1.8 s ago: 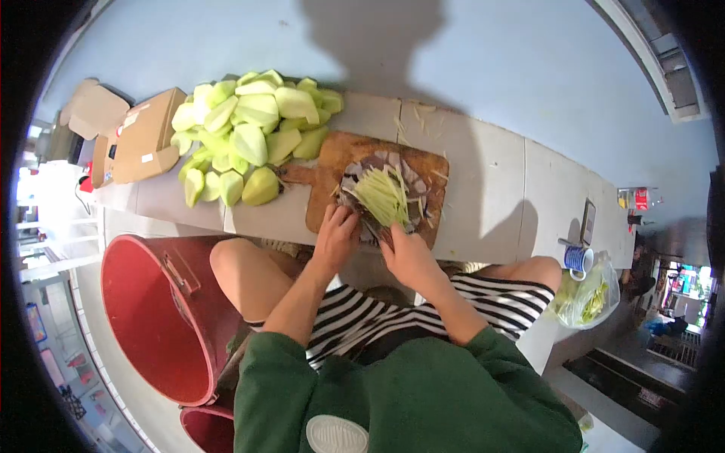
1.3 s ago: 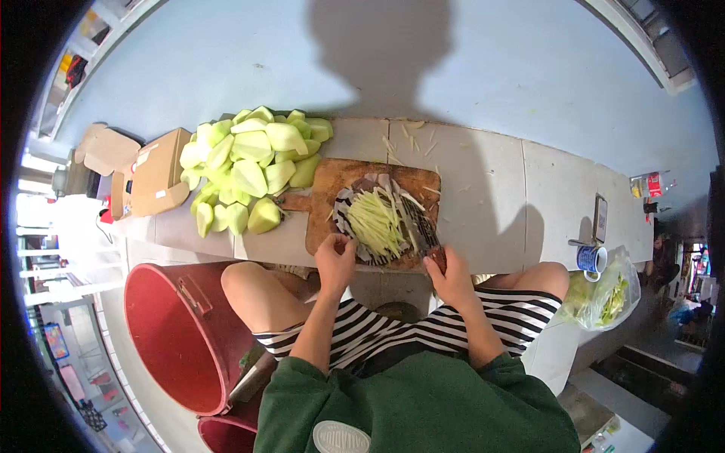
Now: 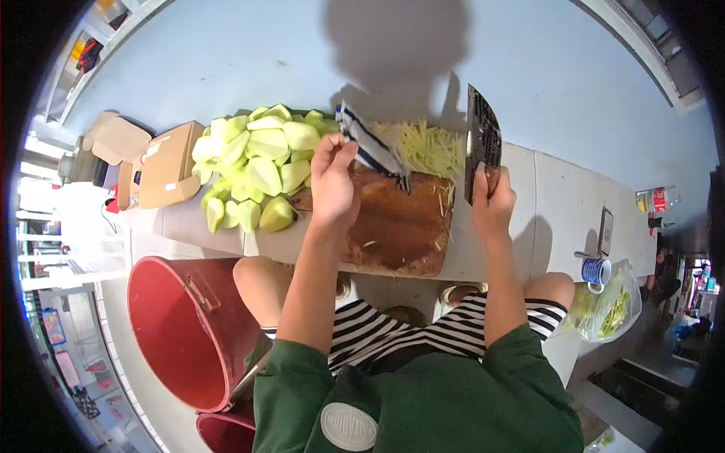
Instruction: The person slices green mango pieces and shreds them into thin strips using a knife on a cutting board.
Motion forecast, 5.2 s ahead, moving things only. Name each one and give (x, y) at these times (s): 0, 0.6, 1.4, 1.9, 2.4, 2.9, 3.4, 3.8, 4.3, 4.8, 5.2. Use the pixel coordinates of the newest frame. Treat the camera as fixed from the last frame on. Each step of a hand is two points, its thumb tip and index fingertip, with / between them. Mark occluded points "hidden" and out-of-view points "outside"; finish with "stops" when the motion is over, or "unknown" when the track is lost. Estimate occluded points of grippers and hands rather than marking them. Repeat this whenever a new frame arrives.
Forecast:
cleaver knife with wooden handle: (483, 142) (358, 244) (462, 140) (430, 192) (453, 211) (404, 229) (423, 234) (424, 231) (423, 237) (424, 237) (413, 240)
striped cloth: (372, 147) (288, 188) (379, 209) (394, 222) stops
peeled green mango piece: (276, 214) (276, 214) (276, 214) (276, 214) (276, 214) (278, 210) (293, 216) (344, 217) (389, 219) (397, 224) (392, 225)
left hand: (351, 145)/(353, 140) (257, 193)/(259, 186) (339, 215)/(341, 208) (390, 235)/(415, 211) (357, 169)/(360, 146) (290, 223)/(270, 198) (295, 207)/(284, 204) (339, 226)/(329, 200) (390, 240)/(376, 210) (396, 243)/(386, 220) (388, 237)/(379, 223)
right hand: (477, 170)/(485, 177) (364, 255)/(376, 250) (461, 162)/(469, 165) (440, 224)/(440, 204) (464, 247)/(472, 228) (411, 267)/(420, 253) (428, 260)/(439, 245) (425, 256)/(437, 242) (427, 266)/(438, 251) (428, 268)/(436, 256) (422, 274)/(430, 263)

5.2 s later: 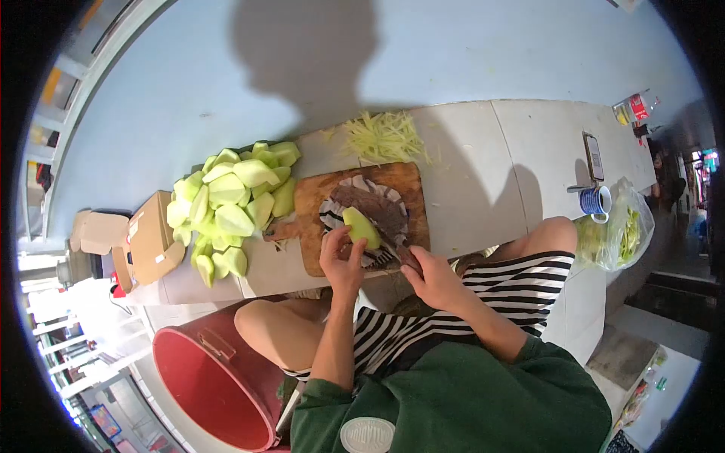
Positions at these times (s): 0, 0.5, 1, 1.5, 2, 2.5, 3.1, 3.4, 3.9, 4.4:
cleaver knife with wooden handle: (385, 238) (388, 242) (383, 240) (377, 239) (380, 241) (371, 226) (375, 241) stops
right hand: (405, 268)/(411, 255) (403, 272)/(410, 260) (407, 273)/(412, 257) (415, 280)/(411, 254) (418, 280)/(414, 257) (403, 263)/(404, 246) (413, 280)/(411, 259) stops

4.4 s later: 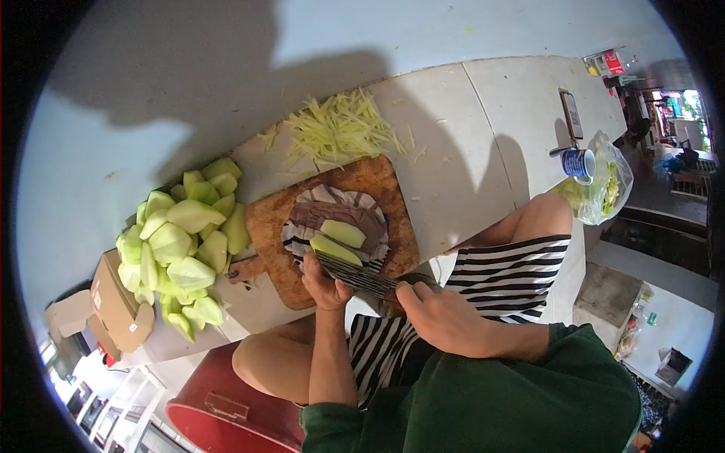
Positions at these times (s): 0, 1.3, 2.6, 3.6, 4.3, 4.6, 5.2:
cleaver knife with wooden handle: (357, 277) (350, 273) (349, 274) (349, 273) (348, 260) (349, 255) (452, 264)
peeled green mango piece: (335, 250) (339, 247) (342, 245) (343, 248) (344, 247) (347, 245) (354, 254)
left hand: (341, 275)/(325, 245) (340, 269)/(330, 247) (343, 272)/(328, 246) (347, 273)/(325, 249) (350, 273)/(327, 258) (341, 264)/(323, 252) (360, 256)/(328, 249)
right hand: (414, 311)/(407, 288) (406, 307)/(402, 288) (405, 306)/(401, 289) (402, 310)/(406, 294) (385, 291)/(386, 274) (389, 278)/(390, 260) (467, 289)/(473, 274)

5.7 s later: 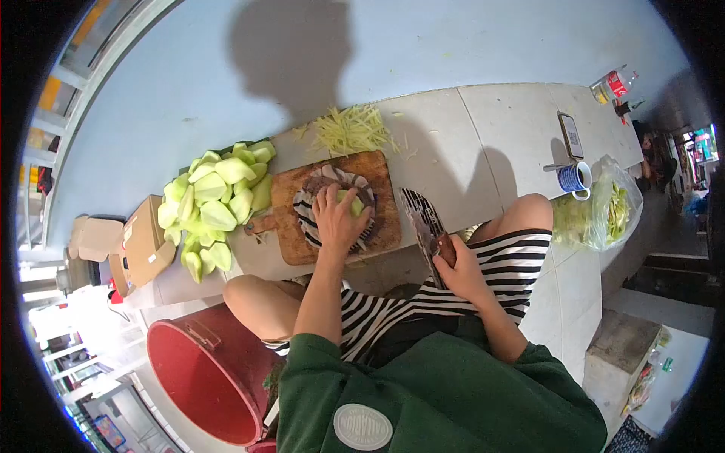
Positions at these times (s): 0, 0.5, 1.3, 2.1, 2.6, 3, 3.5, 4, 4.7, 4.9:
cleaver knife with wooden handle: (426, 230) (410, 233) (331, 194) (328, 192) (325, 193) (330, 203) (322, 208) stops
peeled green mango piece: (349, 203) (334, 215) (327, 214) (320, 212) (319, 212) (320, 216) stops
left hand: (361, 209)/(352, 191) (351, 232)/(352, 214) (334, 239)/(337, 218) (336, 228)/(337, 216) (337, 227)/(335, 216) (341, 232)/(337, 222) (338, 236)/(339, 226) (337, 237)/(338, 222) (334, 234)/(335, 225) (334, 246)/(337, 230)
right hand: (437, 257)/(443, 245) (424, 264)/(432, 256) (353, 220)/(364, 213) (349, 202)/(355, 197) (348, 203)/(352, 198) (359, 211)/(354, 204) (353, 220)/(348, 209) (354, 222)/(350, 212) (353, 216)/(353, 208) (352, 222)/(351, 215)

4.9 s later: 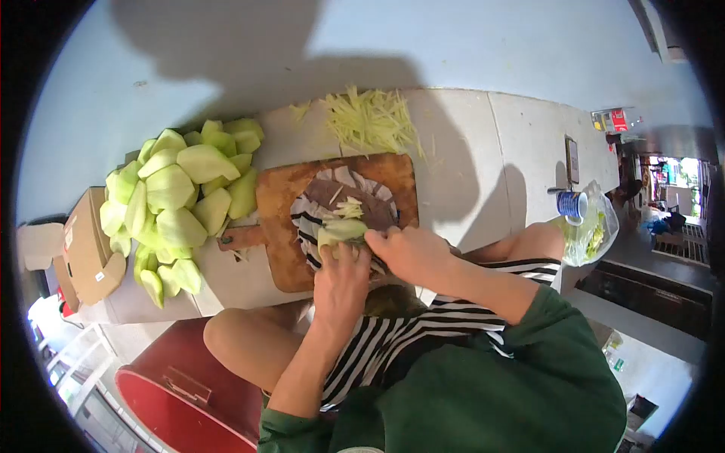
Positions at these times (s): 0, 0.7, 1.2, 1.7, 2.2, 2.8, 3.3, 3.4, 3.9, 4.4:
cleaver knife with wooden handle: (346, 230) (337, 240) (340, 237) (340, 236) (327, 253) (331, 251) (330, 258) (341, 244) (333, 255) (341, 247)
right hand: (385, 256)/(384, 246) (382, 264)/(378, 250) (380, 256)/(378, 245) (381, 255)/(378, 244) (377, 273)/(372, 259) (379, 271)/(371, 258) (377, 274)/(370, 259) (381, 261)/(374, 247) (377, 274)/(376, 263) (388, 271)/(377, 254)

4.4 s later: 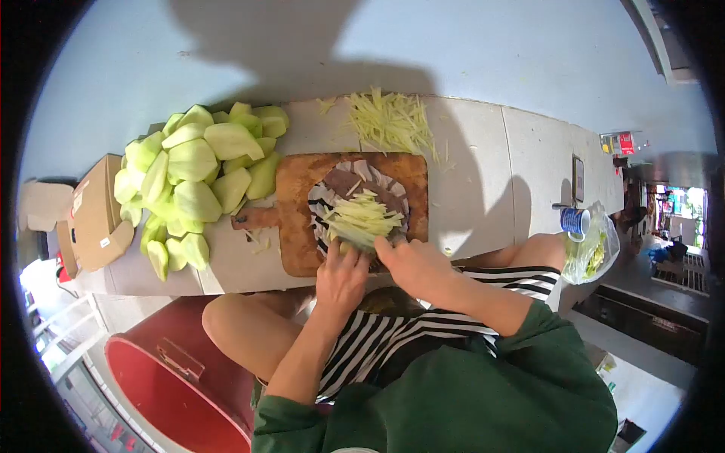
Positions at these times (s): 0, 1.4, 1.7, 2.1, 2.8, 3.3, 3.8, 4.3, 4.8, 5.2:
cleaver knife with wooden handle: (353, 234) (353, 242) (350, 243) (356, 246) (355, 250) (353, 250) (351, 256) (348, 257) (348, 255) (367, 230)
peeled green mango piece: (361, 217) (359, 220) (359, 222) (357, 223) (355, 227) (357, 227) (354, 228) (356, 227) (356, 226) (352, 232)
left hand: (361, 267)/(360, 259) (353, 268)/(353, 256) (352, 269)/(353, 258) (352, 273)/(354, 261) (348, 270)/(348, 261) (343, 270)/(345, 258) (342, 271)/(344, 262) (339, 269)/(342, 258) (336, 266)/(339, 255) (338, 254)/(339, 248)
right hand: (397, 261)/(387, 244) (391, 261)/(387, 248) (390, 263)/(386, 252) (392, 266)/(388, 253) (389, 270)/(385, 258) (385, 267)/(385, 257) (387, 275)/(385, 266) (378, 276)/(379, 263) (371, 271)/(375, 259) (389, 252)/(395, 234)

